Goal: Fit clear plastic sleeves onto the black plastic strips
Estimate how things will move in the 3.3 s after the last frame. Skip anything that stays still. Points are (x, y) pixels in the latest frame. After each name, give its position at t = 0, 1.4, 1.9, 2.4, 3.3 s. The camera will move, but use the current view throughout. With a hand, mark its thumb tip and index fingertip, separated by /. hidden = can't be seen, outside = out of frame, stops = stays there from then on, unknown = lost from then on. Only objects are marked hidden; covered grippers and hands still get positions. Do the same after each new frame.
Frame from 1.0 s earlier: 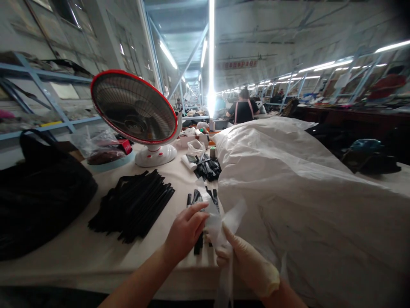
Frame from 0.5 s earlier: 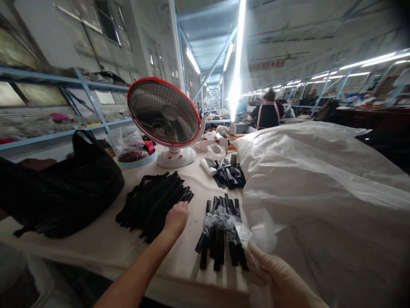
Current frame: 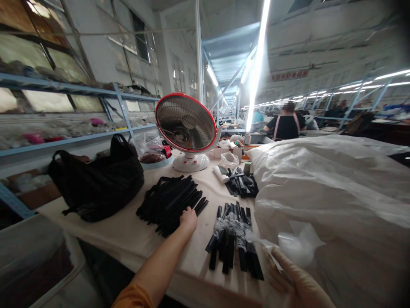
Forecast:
bunch of clear plastic sleeves: (291, 246) hidden (276, 240) (264, 258) (272, 273)
small bunch of black plastic strips: (194, 208) (235, 240) (231, 240) (224, 246) (239, 241)
left hand: (196, 215)/(193, 211) (241, 263)/(236, 268) (239, 257)/(230, 264) (237, 248)/(232, 253) (255, 256)/(247, 255)

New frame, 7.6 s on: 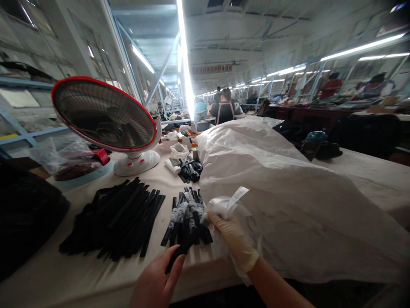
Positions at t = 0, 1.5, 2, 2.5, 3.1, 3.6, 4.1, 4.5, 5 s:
bunch of clear plastic sleeves: (223, 208) (215, 223) (208, 218) (212, 215) (220, 207) (222, 215) (220, 212) stops
bunch of black plastic strips: hidden hidden (143, 216) (141, 227) (177, 240) (177, 229) (173, 235) stops
left hand: (183, 253)/(184, 244) (201, 235)/(200, 245) (155, 224)/(152, 220) (150, 226)/(150, 232) (185, 268)/(181, 264) (186, 256)/(180, 259) (183, 253)/(179, 257) (183, 255)/(179, 262) (185, 259)/(180, 266)
right hand: (207, 213)/(209, 221) (210, 213)/(203, 222) (198, 227)/(201, 238) (204, 209)/(202, 219) (212, 200)/(210, 210) (201, 216)/(203, 226) unknown

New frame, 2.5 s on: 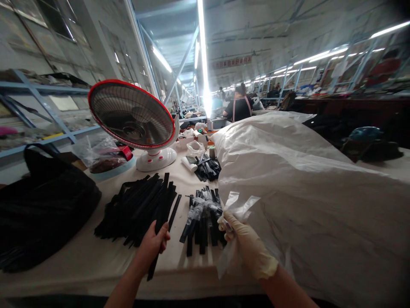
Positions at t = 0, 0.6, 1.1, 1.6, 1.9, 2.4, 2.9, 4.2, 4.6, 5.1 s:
bunch of clear plastic sleeves: (233, 218) (242, 210) (245, 218) (242, 216) (240, 214) (241, 215) (229, 229) (228, 217) (220, 245) (232, 230)
bunch of black plastic strips: (160, 222) (196, 240) (196, 228) (192, 234) (191, 235) (194, 237) (195, 233) (184, 206) (197, 215) (196, 221)
left hand: (169, 223)/(168, 228) (206, 271)/(200, 265) (206, 258)/(200, 259) (204, 255)/(198, 257) (204, 256)/(199, 262) (206, 261)/(199, 267) (208, 255)/(202, 260) (192, 209)/(191, 209) (206, 231)/(203, 232) (203, 236)/(205, 239)
right hand: (224, 211)/(221, 221) (233, 202)/(230, 212) (222, 218)/(223, 228) unknown

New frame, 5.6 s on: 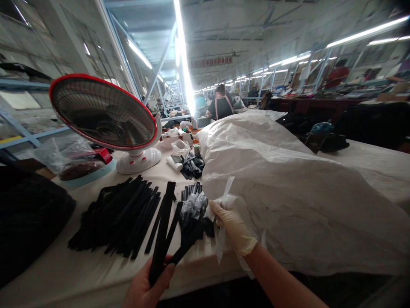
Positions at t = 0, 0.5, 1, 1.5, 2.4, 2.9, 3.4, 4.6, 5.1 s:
bunch of clear plastic sleeves: (223, 208) (214, 211) (197, 223) (205, 226) (216, 208) (218, 204) (217, 204) (206, 233) (202, 228)
bunch of black plastic strips: (162, 240) (169, 230) (171, 232) (163, 205) (180, 240) hidden hidden (173, 209) (179, 222)
left hand: (173, 265)/(171, 262) (181, 245)/(180, 244) (179, 244)/(178, 244) (174, 207)/(175, 212) (170, 247)/(185, 253) unknown
right hand: (212, 201)/(215, 213) (199, 218)/(194, 226) (196, 219)/(191, 226) (211, 206)/(201, 213) (208, 203)/(211, 214) (212, 194)/(218, 206) (205, 207)/(207, 218) (203, 210)/(197, 212) (198, 216)/(191, 221)

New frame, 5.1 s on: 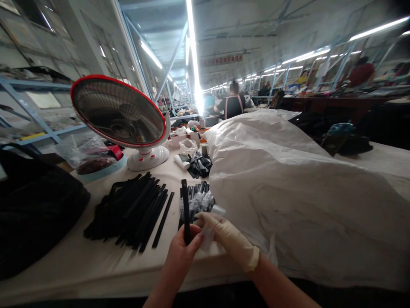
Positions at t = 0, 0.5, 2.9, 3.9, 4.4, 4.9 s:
bunch of clear plastic sleeves: (210, 226) (230, 202) hidden hidden hidden hidden
bunch of black plastic strips: (186, 218) (208, 241) hidden (206, 191) (209, 237) (205, 235)
clear plastic sleeve: hidden hidden hidden (227, 216) (248, 214) (244, 215)
right hand: (207, 214)/(198, 219) (219, 200)/(218, 212) (280, 214)/(282, 211) (220, 253)/(230, 266) (236, 193)/(235, 208) (232, 198)/(238, 216)

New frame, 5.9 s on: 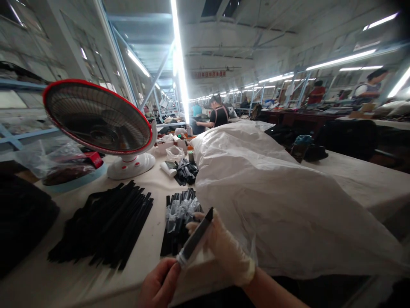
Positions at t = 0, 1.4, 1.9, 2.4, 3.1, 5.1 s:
bunch of black plastic strips: hidden hidden hidden (226, 224) (222, 219) (257, 251)
few clear plastic sleeves: hidden hidden (258, 233) (270, 235) (247, 249) (247, 226)
right hand: (202, 224)/(187, 226) (295, 229)/(287, 229) (262, 234)/(262, 234) (278, 241)/(266, 247) (259, 251)/(250, 261) (236, 264)/(225, 257)

